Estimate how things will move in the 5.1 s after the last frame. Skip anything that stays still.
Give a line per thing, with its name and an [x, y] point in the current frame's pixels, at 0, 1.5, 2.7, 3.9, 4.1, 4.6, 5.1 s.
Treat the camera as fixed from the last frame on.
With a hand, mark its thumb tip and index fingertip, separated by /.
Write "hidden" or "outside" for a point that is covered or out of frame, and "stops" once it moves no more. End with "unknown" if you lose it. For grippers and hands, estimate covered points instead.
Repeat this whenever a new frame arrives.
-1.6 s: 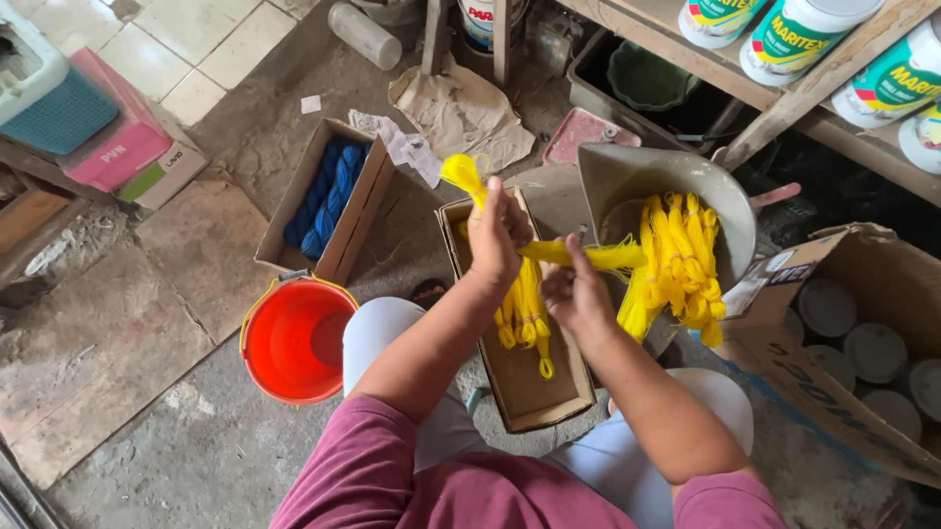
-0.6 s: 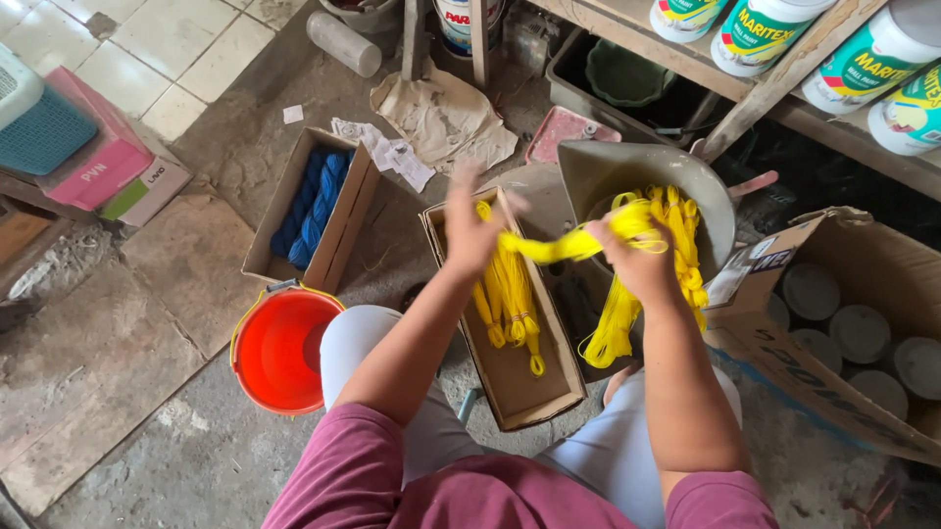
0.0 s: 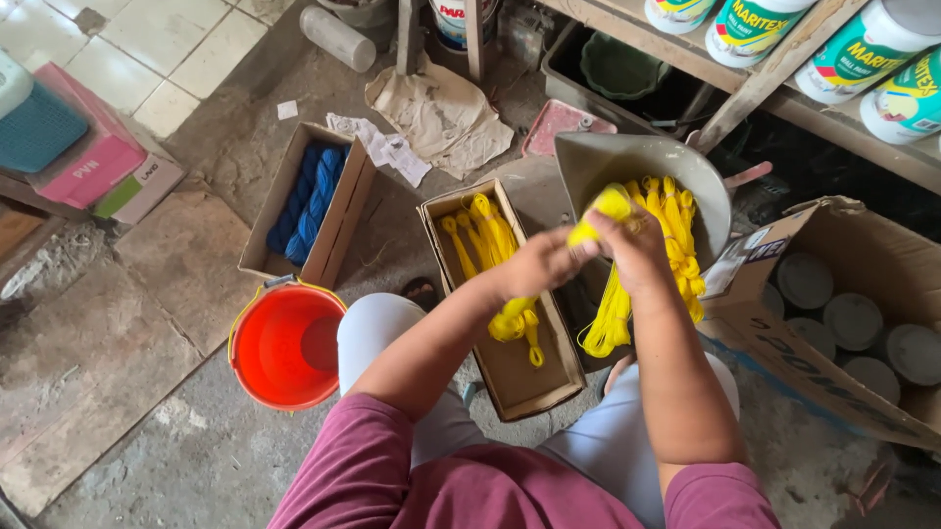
yellow string hank: [566, 250] [503, 258] [565, 248] [568, 246] [521, 277] [547, 276] [585, 242]
thin rubber band: hidden hidden [570, 247] [571, 219] [571, 215] [594, 206] [589, 217]
left hand: [597, 250]/[590, 261] [523, 199]/[509, 212] [566, 257]/[565, 248] [587, 254]/[583, 248] [555, 210]/[561, 217] [569, 217]/[573, 217] [582, 247]/[576, 244]
right hand: [594, 215]/[596, 210] [524, 329]/[522, 272] [554, 245]/[559, 235] [582, 235]/[585, 225] [564, 235]/[587, 209] [636, 216]/[634, 210] [586, 244]/[589, 207]

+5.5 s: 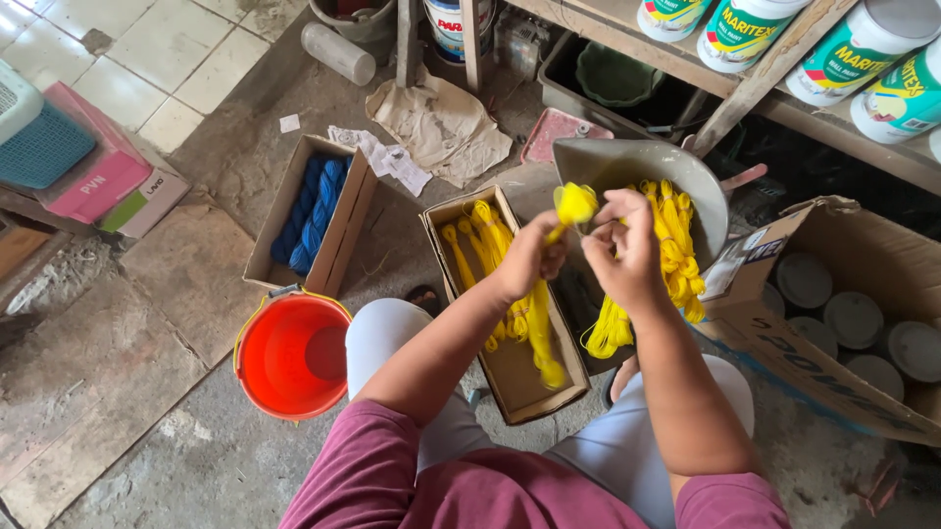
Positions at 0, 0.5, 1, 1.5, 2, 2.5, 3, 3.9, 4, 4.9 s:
yellow string hank: [540, 294] [549, 284] [544, 290] [588, 240] [534, 241] [530, 236] [490, 256] [483, 297] [483, 296] [488, 292]
left hand: [555, 215]/[567, 234] [535, 194]/[548, 232] [559, 217]/[573, 241] [571, 238]/[579, 246] [472, 169]/[510, 182] [527, 188]/[510, 180] [470, 199]/[467, 190] [471, 244]/[447, 241] [481, 244]/[453, 240] [577, 230]/[574, 219]
right hand: [594, 238]/[610, 198] [615, 235]/[614, 212] [611, 234]/[638, 176] [583, 248]/[633, 175] [534, 272]/[537, 288] [529, 261]/[541, 258] [514, 314]/[512, 299] [536, 300]/[528, 292] [589, 271]/[583, 259] [652, 254]/[640, 231]

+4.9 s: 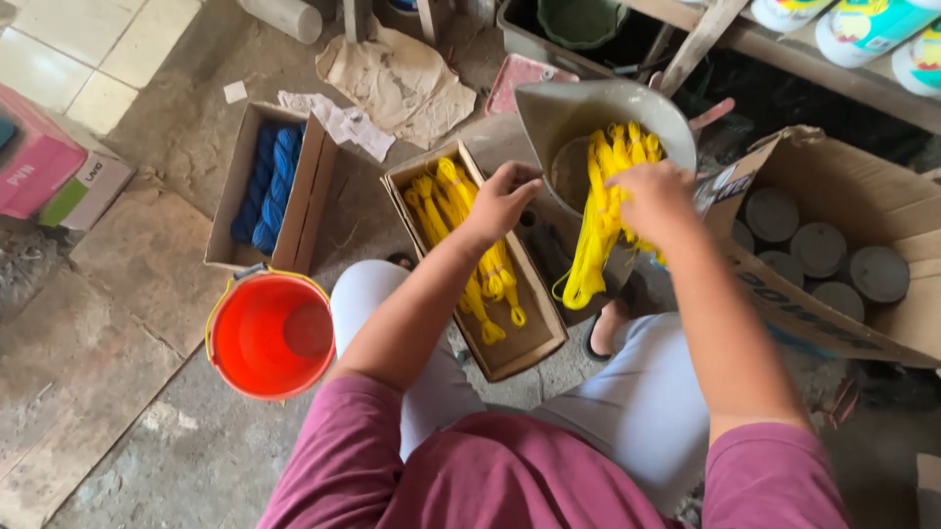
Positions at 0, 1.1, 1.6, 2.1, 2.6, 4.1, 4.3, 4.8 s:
yellow string hank: [617, 198] [602, 176] [547, 201] [542, 197] [548, 188] [456, 180] [451, 180] [502, 164]
left hand: [545, 185]/[541, 174] [576, 196]/[571, 158] [564, 182]/[564, 167] [557, 184]/[549, 162] [560, 187]/[562, 166] [401, 125]/[428, 155] [387, 135]/[422, 160] [451, 133]/[497, 143]
right hand: [623, 204]/[610, 181] [687, 131]/[705, 121] [575, 161]/[581, 153] [564, 159]/[567, 155] [598, 153]/[599, 153] [563, 176]/[547, 175] [523, 207]/[516, 188] [565, 178]/[570, 166]

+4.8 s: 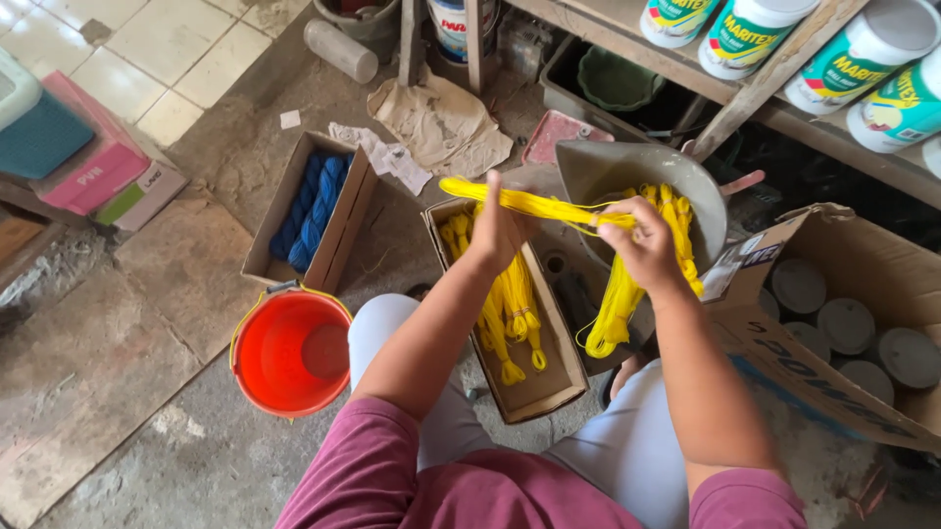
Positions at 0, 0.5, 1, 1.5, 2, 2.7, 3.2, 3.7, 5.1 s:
yellow string hank: [537, 206] [564, 250] [538, 259] [535, 255] [555, 251] [564, 249] [555, 265] [506, 257] [528, 272]
thin rubber band: hidden hidden hidden hidden hidden hidden [648, 214] hidden [567, 243]
left hand: [492, 174]/[533, 186] [588, 266]/[588, 247] [544, 189]/[562, 215] [542, 192]/[561, 216] [582, 247]/[580, 234] [578, 251]/[577, 226] [591, 257]/[592, 246] [539, 216]/[542, 221] [537, 207]/[574, 236]
right hand: [597, 225]/[602, 214] [604, 238]/[602, 234] [583, 245]/[585, 244] [549, 279]/[565, 303] [591, 222]/[596, 213] [606, 216]/[607, 213] [682, 201]/[681, 200] [608, 270]/[597, 264] [584, 234]/[579, 228]

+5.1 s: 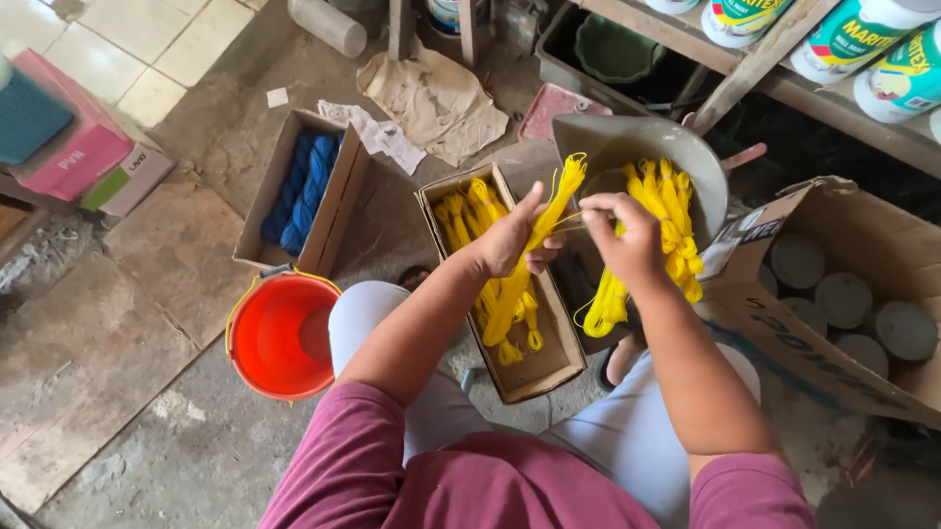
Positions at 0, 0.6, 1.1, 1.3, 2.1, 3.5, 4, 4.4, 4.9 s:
yellow string hank: [529, 250] [536, 266] [531, 258] [598, 158] [558, 206] [675, 156] [695, 180] [559, 200] [547, 209]
thin rubber band: [570, 219] [536, 243] hidden hidden hidden hidden hidden hidden hidden
left hand: [539, 182]/[577, 211] [556, 212]/[574, 233] [542, 198]/[570, 216] [503, 162]/[553, 174] [490, 155]/[538, 163] [543, 188]/[527, 147] [460, 166]/[500, 162] [579, 191]/[559, 174] [556, 194]/[556, 206]
right hand: [587, 210]/[583, 203] [574, 244]/[557, 195] [569, 255]/[565, 236] [622, 208]/[623, 219] [555, 239]/[567, 255] [667, 195]/[661, 192] [633, 213]/[620, 215] [560, 230]/[561, 252] [543, 244]/[539, 255]

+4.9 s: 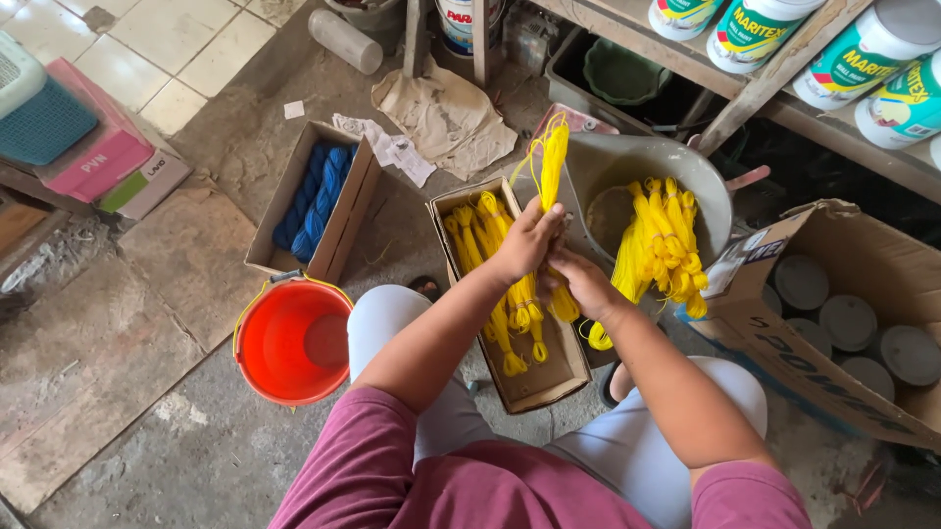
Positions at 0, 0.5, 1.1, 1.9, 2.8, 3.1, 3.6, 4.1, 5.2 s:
yellow string hank: [551, 220] [572, 236] [583, 251] [575, 269] [516, 242] [519, 245] [522, 241] [538, 238] [538, 234]
thin rubber band: hidden hidden hidden hidden hidden hidden [569, 230] [586, 196] [595, 206]
left hand: [560, 206]/[560, 218] [582, 246]/[572, 233] [591, 264]/[581, 252] [606, 279]/[599, 245] [544, 217]/[532, 232] [550, 224]/[538, 239] [553, 204]/[545, 224] [584, 202]/[575, 198] [574, 227]/[569, 217]
right hand: [546, 254]/[543, 266] [582, 243]/[615, 186] [630, 207]/[642, 223] [614, 202]/[621, 216] [538, 325]/[534, 330] [521, 350]/[530, 364] [577, 221]/[574, 216] [591, 199]/[587, 205] [577, 227]/[594, 176]

